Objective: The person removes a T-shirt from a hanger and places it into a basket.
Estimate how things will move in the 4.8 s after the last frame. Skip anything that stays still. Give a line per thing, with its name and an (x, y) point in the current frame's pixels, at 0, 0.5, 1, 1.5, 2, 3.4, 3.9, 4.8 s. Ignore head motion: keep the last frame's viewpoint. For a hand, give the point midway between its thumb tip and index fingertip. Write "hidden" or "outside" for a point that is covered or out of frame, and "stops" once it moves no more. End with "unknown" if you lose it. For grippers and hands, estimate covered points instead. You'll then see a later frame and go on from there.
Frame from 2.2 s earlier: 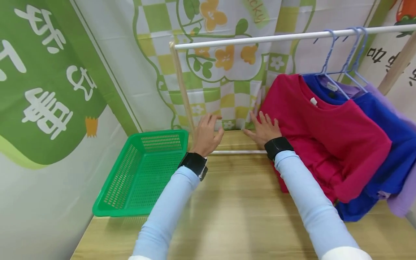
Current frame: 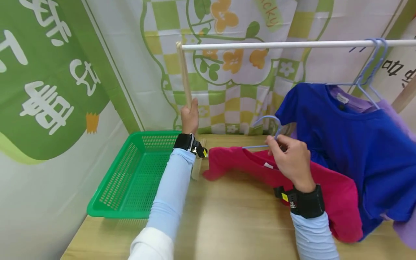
red T-shirt: (286, 179) (287, 180) (292, 177) (291, 173) (277, 171) (234, 189) (247, 195) (155, 115)
light blue wire hanger: (270, 147) (273, 151) (288, 152) (308, 145) (282, 123) (281, 97) stops
left hand: (191, 107) (208, 123) (238, 159) (230, 152) (261, 176) (211, 143) (232, 189) (177, 137)
right hand: (262, 142) (264, 149) (279, 149) (314, 142) (296, 115) (241, 170) (239, 186) (172, 131)

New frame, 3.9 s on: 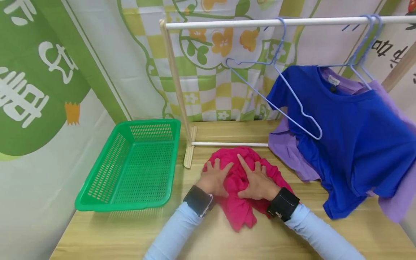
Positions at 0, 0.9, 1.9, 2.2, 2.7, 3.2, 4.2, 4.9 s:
red T-shirt: (239, 182) (138, 105) (144, 159) stops
blue T-shirt: (348, 134) (348, 134) (348, 134) (348, 134) (337, 127) (343, 127) (298, 161) (265, 179)
light blue wire hanger: (351, 68) (351, 68) (351, 68) (351, 67) (349, 58) (370, 67) (313, 157) (249, 136)
left hand: (224, 177) (165, 127) (183, 97) (182, 98) (183, 98) (183, 98) (182, 97) (192, 125)
right hand: (232, 174) (160, 121) (295, 106) (343, 69) (342, 52) (366, 62) (301, 158) (242, 135)

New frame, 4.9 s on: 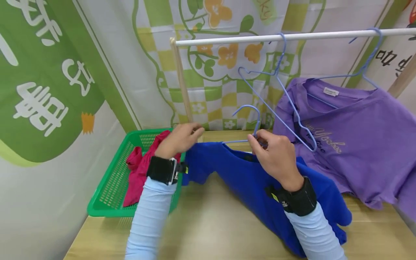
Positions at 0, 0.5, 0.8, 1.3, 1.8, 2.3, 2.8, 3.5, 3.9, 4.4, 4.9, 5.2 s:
blue T-shirt: (266, 184) (267, 185) (268, 186) (266, 184) (268, 184) (265, 186) (267, 197) (268, 196) (266, 193) (269, 194) (271, 194) (267, 191)
light blue wire hanger: (252, 143) (257, 149) (264, 148) (278, 147) (284, 148) (269, 144) (253, 145) (264, 97) (257, 90) stops
left hand: (199, 132) (226, 154) (224, 155) (207, 147) (202, 149) (224, 155) (256, 178) (230, 163) (219, 156) (221, 158) (243, 180) (246, 181)
right hand: (246, 142) (250, 146) (256, 145) (269, 144) (276, 143) (265, 137) (254, 133) (257, 74) (246, 72) (244, 125) (260, 192) (259, 186)

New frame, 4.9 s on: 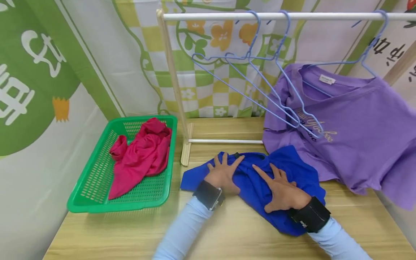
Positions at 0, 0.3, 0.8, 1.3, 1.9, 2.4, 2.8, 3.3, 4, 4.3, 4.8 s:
blue T-shirt: (263, 184) (259, 182) (231, 149) (156, 163) (142, 171) stops
purple T-shirt: (344, 126) (344, 126) (344, 126) (344, 126) (344, 126) (344, 126) (349, 130) (350, 141) (319, 168) (315, 177) (296, 174)
light blue wire hanger: (358, 69) (358, 69) (358, 69) (358, 69) (358, 69) (358, 69) (365, 59) (389, 87) (318, 154) (265, 149) (252, 147)
left hand: (235, 171) (238, 171) (207, 132) (143, 121) (180, 83) (179, 86) (178, 88) (177, 88) (175, 89) (193, 112) (208, 150)
right hand: (252, 183) (251, 176) (220, 134) (165, 132) (241, 146) (355, 61) (365, 50) (379, 88) (310, 148) (261, 146) (244, 145)

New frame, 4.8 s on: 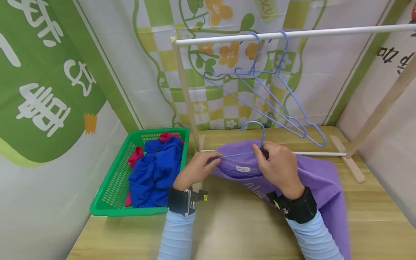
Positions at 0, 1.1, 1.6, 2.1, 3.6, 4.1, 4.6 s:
purple T-shirt: (302, 181) (284, 178) (288, 181) (295, 180) (274, 183) (274, 178) (263, 181)
light blue wire hanger: (258, 154) (283, 158) (251, 153) (213, 149) (234, 85) (235, 89) (235, 89)
left hand: (217, 158) (208, 157) (239, 171) (248, 183) (216, 154) (230, 165) (245, 172)
right hand: (251, 152) (276, 154) (246, 144) (211, 136) (231, 84) (286, 171) (256, 175)

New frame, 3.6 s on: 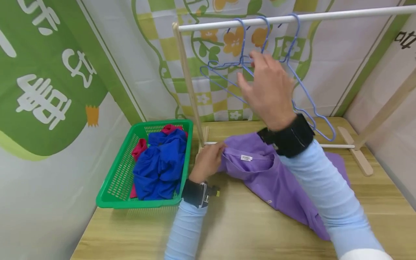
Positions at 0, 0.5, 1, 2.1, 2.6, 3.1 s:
purple T-shirt: (280, 177) (279, 172) (268, 174) (147, 153) (150, 158) (150, 158)
left hand: (220, 147) (234, 159) (250, 165) (182, 143) (240, 134) unknown
right hand: (237, 75) (292, 165) (261, 168) (176, 160) (249, 135) unknown

